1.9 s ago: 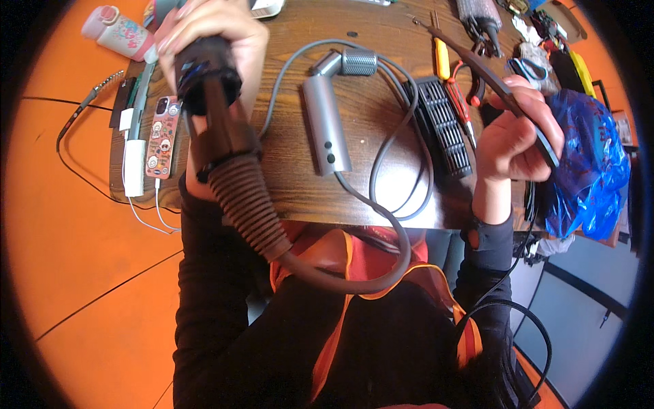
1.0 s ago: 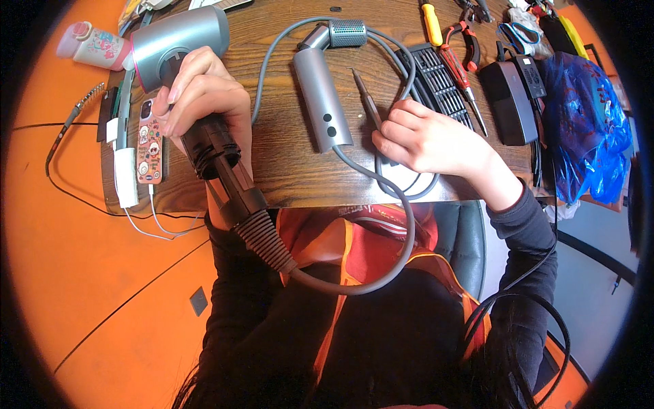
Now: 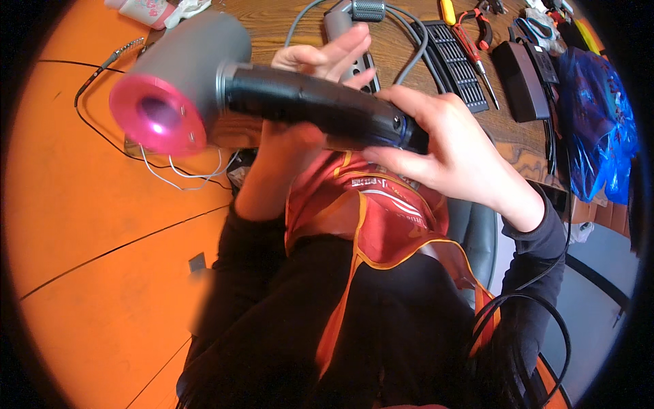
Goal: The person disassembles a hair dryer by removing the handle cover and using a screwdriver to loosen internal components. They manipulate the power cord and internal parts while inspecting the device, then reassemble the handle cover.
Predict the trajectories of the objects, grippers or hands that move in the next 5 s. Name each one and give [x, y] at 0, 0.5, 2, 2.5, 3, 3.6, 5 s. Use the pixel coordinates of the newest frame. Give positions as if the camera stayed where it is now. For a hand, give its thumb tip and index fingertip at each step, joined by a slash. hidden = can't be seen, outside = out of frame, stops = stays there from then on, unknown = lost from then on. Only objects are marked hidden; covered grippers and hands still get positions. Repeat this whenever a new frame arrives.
gray and pink hair dryer with cord: [276, 94] [295, 173] [389, 153] [403, 149] [414, 173] [411, 174] [408, 167]
slim gray precision screwdriver: [372, 70] [372, 70] [372, 70] [372, 70] [372, 70] [376, 64] [472, 44]
silver tubular handle cover: [347, 46] [347, 46] [347, 46] [347, 46] [347, 46] [347, 46] [312, 62]
left hand: [318, 123]/[321, 54] [239, 112]/[252, 101] [433, 175]/[414, 138] [435, 177]/[422, 151] [431, 198]/[424, 169] [427, 197]/[424, 169] [427, 107]/[424, 79]
right hand: [376, 159]/[386, 122] [401, 154]/[389, 133] [457, 140]/[515, 46] [513, 171]/[541, 77] [415, 82]/[402, 69] [403, 80]/[386, 70] [482, 35]/[473, 33]

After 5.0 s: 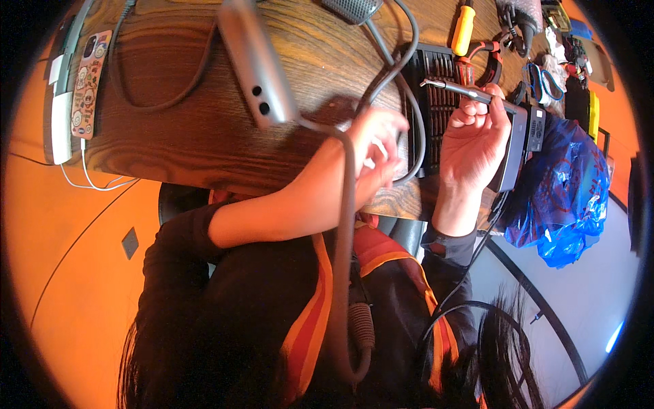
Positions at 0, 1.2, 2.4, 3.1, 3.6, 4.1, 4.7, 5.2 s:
gray and pink hair dryer with cord: [354, 274] [354, 274] [344, 270] [354, 271] [492, 110] outside hidden hidden
slim gray precision screwdriver: [476, 95] [492, 140] [516, 132] [563, 165] [577, 218] [579, 213] hidden hidden
silver tubular handle cover: [255, 63] [244, 16] stops
left hand: [390, 165]/[399, 127] [380, 113]/[389, 101] [335, 288]/[353, 259] [366, 257]/[388, 194] [495, 80]/outside unknown
right hand: [497, 100]/[486, 86] [526, 152]/[533, 126] [549, 170]/[545, 138] [581, 222]/[583, 196] [595, 274]/[604, 251] [596, 297]/[609, 262] unknown

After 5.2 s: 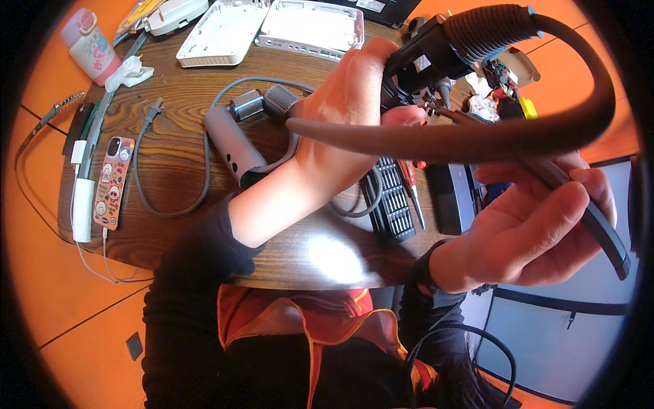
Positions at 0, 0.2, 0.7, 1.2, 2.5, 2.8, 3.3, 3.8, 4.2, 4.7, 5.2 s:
gray and pink hair dryer with cord: [396, 84] [396, 85] [397, 85] [396, 88] [395, 87] [395, 87] [394, 87] [393, 86] [390, 84] [386, 88] [383, 87]
slim gray precision screwdriver: [542, 169] [535, 154] [533, 151] [539, 148] [534, 99] [533, 96] [534, 95] [538, 96] [544, 103] [539, 109] [539, 99]
left hand: [422, 116]/[387, 46] [424, 117]/[392, 49] [425, 120]/[392, 47] [417, 108]/[380, 38] [408, 117]/[393, 53] [413, 116]/[394, 55] [414, 114]/[393, 53] [412, 110]/[388, 52] [400, 105]/[387, 51] [390, 107]/[388, 57] [398, 106]/[388, 57]
right hand: [581, 203]/[599, 146] [570, 203]/[594, 149] [567, 198]/[591, 144] [560, 152]/[622, 141] unknown

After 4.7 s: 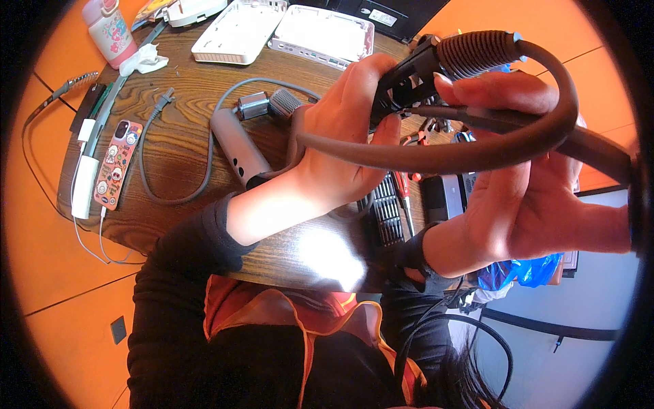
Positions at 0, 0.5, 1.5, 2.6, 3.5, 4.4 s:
slim gray precision screwdriver: [521, 123] [523, 114] [526, 109] [529, 97] [533, 113] [542, 117]
left hand: [388, 118]/[389, 71] [394, 117]/[389, 70] [390, 112]/[383, 62] [398, 114]/[382, 65] [391, 117]/[379, 68] [389, 112]/[377, 63]
right hand: [486, 130]/[490, 93] [479, 117]/[523, 63] [488, 91]/[603, 87] unknown

